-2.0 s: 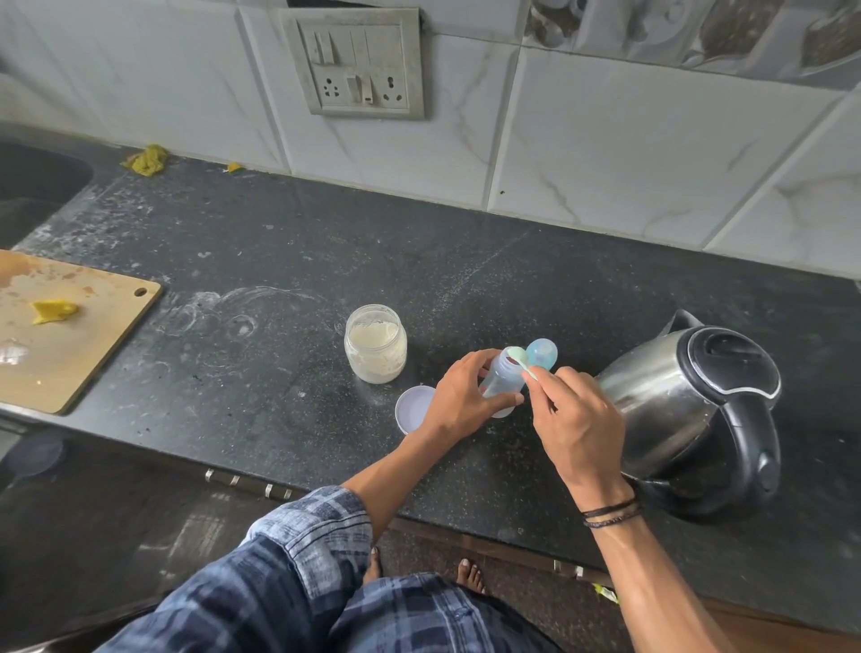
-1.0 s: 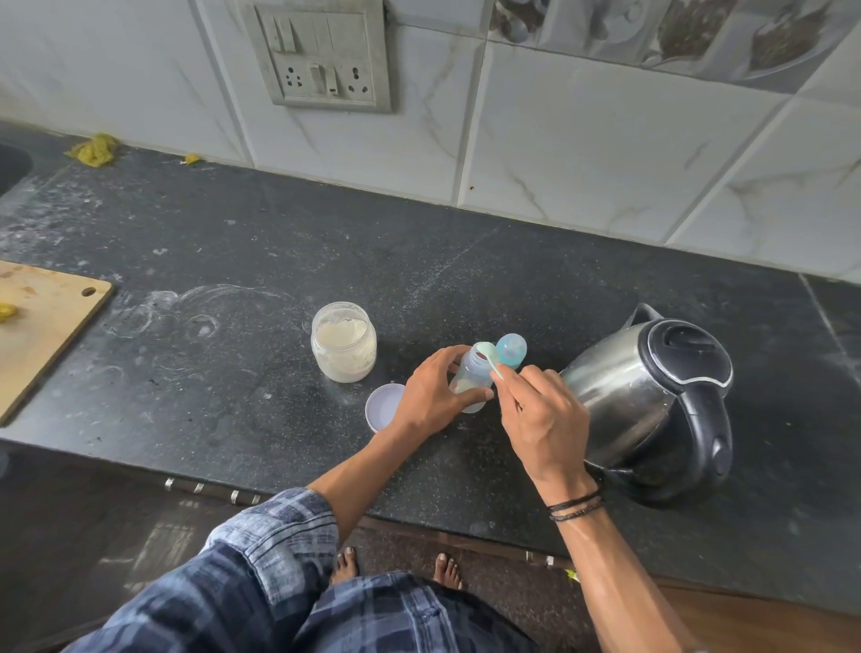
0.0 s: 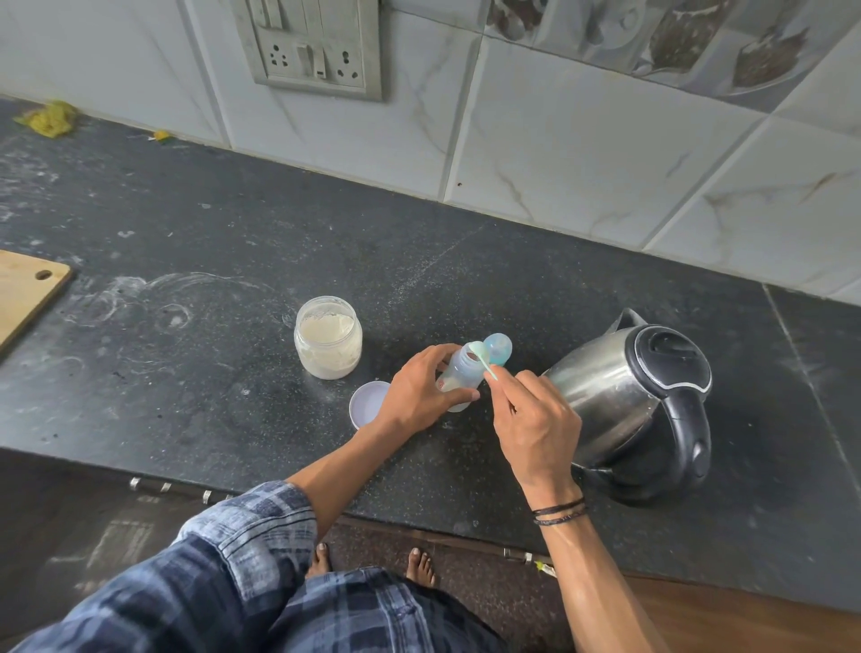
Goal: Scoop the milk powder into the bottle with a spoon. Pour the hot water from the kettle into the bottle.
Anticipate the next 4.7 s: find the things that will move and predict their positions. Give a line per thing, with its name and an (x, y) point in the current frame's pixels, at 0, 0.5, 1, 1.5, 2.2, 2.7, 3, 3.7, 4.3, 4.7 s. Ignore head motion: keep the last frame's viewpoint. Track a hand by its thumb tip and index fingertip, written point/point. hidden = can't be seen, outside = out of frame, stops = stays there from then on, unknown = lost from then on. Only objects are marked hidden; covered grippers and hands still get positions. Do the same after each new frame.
mint green measuring scoop: (482, 357) (489, 357) (499, 349) (491, 340) (349, 318) (336, 331) (343, 328) stops
left hand: (476, 391)/(459, 352) (477, 392)/(460, 352) (476, 391)/(463, 353) (474, 395)/(462, 348) (404, 402)/(399, 371) (388, 420)/(388, 381) (394, 420)/(391, 382) (400, 443)/(398, 392) (430, 409)/(425, 370) (467, 399)/(452, 348)
right hand: (498, 376)/(496, 366) (508, 368)/(506, 362) (519, 366)/(515, 370) (517, 354)/(508, 359) (372, 304)/(365, 328) (345, 315)/(345, 323) (356, 313)/(351, 318) (374, 324)/(370, 327) (482, 353)/(473, 352) (529, 389)/(524, 384)

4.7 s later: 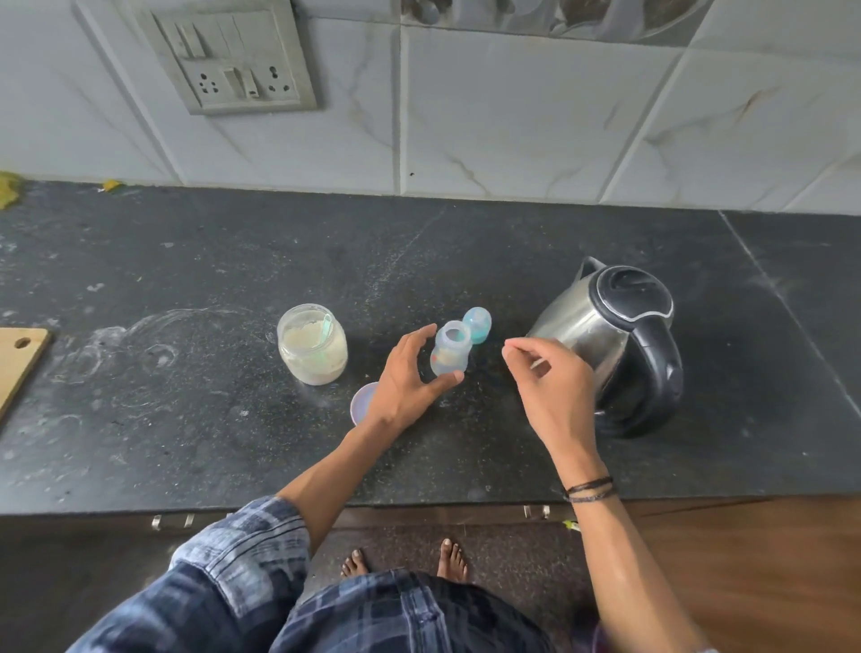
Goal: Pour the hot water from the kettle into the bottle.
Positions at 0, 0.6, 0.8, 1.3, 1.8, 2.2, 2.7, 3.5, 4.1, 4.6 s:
steel electric kettle with black handle: (605, 339) (605, 339) (596, 343) (588, 353) (576, 348) (573, 332) (572, 317) (568, 305) (567, 302) (577, 299)
left hand: (458, 375)/(434, 330) (476, 355)/(456, 328) stops
right hand: (510, 350)/(505, 347) (638, 368)/(675, 354) (636, 361)/(665, 350) (645, 339)/(667, 332) (589, 312)/(602, 287) (571, 289)/(577, 262) (543, 274)/(544, 245) (520, 267)/(521, 235) (518, 261)/(516, 230) (525, 258)/(525, 227)

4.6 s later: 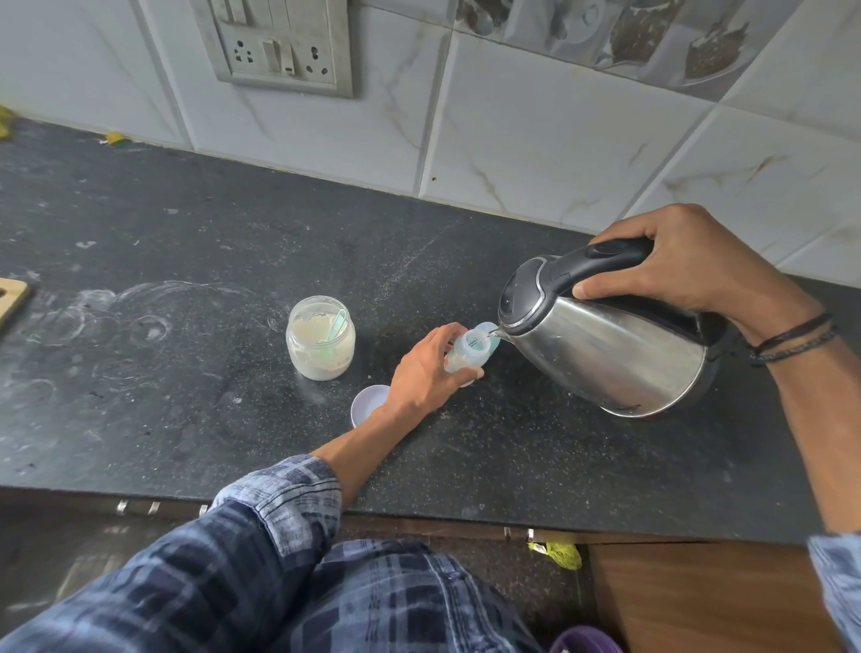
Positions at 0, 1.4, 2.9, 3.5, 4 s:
steel electric kettle with black handle: (607, 331) (610, 324) (621, 316) stops
right hand: (576, 285)/(574, 253) (573, 277)/(572, 248) (584, 266)/(582, 237) stops

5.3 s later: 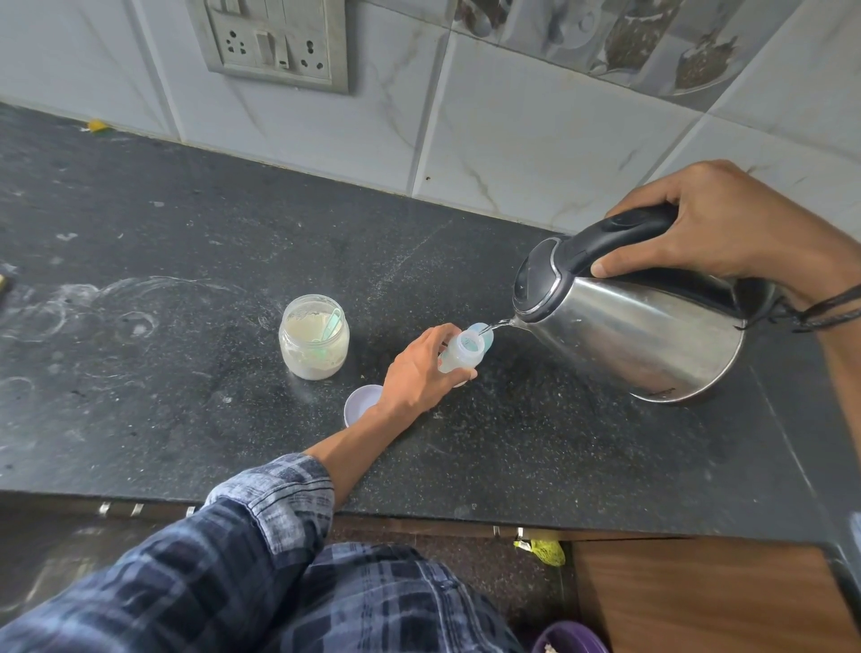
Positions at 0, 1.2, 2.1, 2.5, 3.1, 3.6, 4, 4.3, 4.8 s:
steel electric kettle with black handle: (631, 310) (621, 314) (588, 333) (585, 330) (588, 344) (593, 336) (606, 339) (610, 345) (611, 355)
right hand: (594, 258)/(588, 230) (580, 268)/(575, 235) (552, 289)/(551, 266) (548, 288)/(545, 264) (595, 292)/(598, 266) (649, 295)/(661, 297) (662, 315)/(673, 339) (664, 335)/(677, 343) (659, 362)/(671, 366)

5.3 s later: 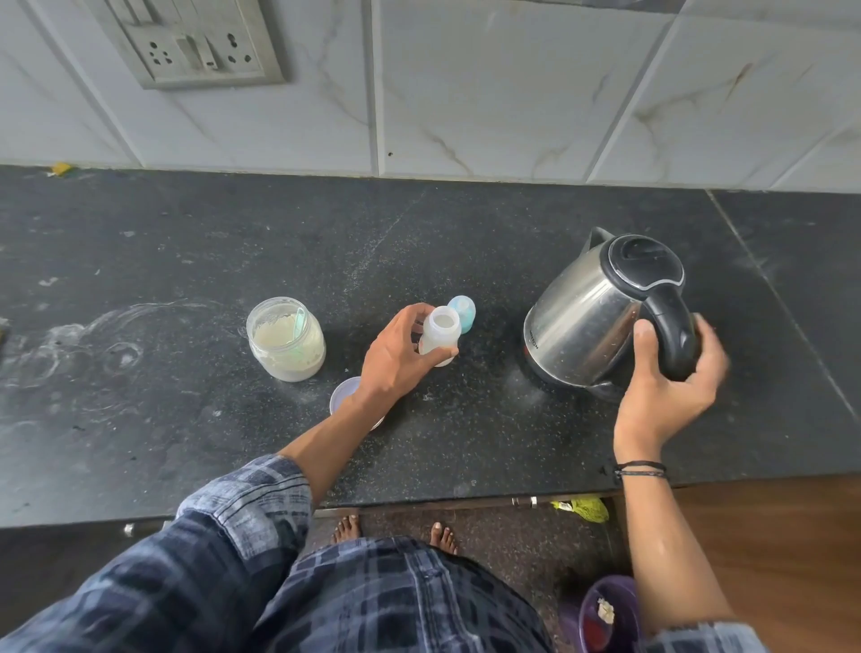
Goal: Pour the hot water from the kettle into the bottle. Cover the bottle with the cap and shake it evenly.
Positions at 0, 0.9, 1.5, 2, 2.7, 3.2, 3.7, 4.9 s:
teal and clear bottle cap: (461, 312) (466, 314) (496, 309) (452, 307) (446, 312) stops
right hand: (649, 324)/(691, 324) (470, 333)/(449, 305) (494, 315)/(489, 287) (450, 320)/(440, 287) (432, 325)/(436, 288) (439, 325)/(442, 281) (433, 327)/(439, 286) (435, 341)/(440, 276)

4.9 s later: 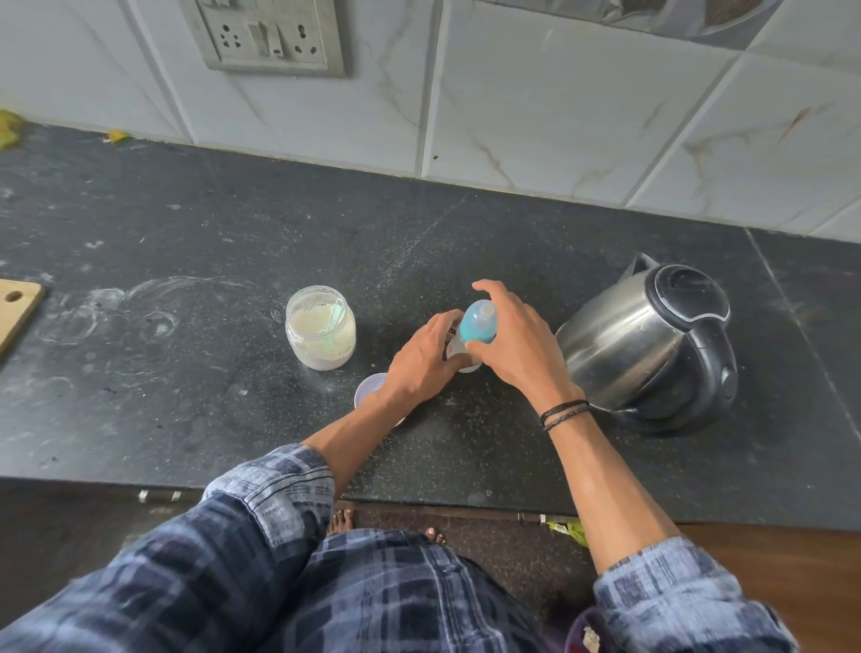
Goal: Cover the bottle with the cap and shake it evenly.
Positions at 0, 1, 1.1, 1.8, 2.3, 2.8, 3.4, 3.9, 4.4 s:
left hand: (475, 354)/(460, 315) (473, 353)/(460, 315) (471, 353)/(459, 315) (473, 353)/(460, 315) (473, 353)/(459, 315) (462, 350)/(461, 324) (465, 353)/(462, 319) (458, 346)/(459, 319) (473, 353)/(460, 322)
right hand: (467, 347)/(480, 284) (460, 346)/(488, 281) (456, 349)/(485, 277) (468, 351)/(482, 280) (464, 349)/(485, 286) (460, 345)/(489, 294) (466, 348)/(482, 302) stops

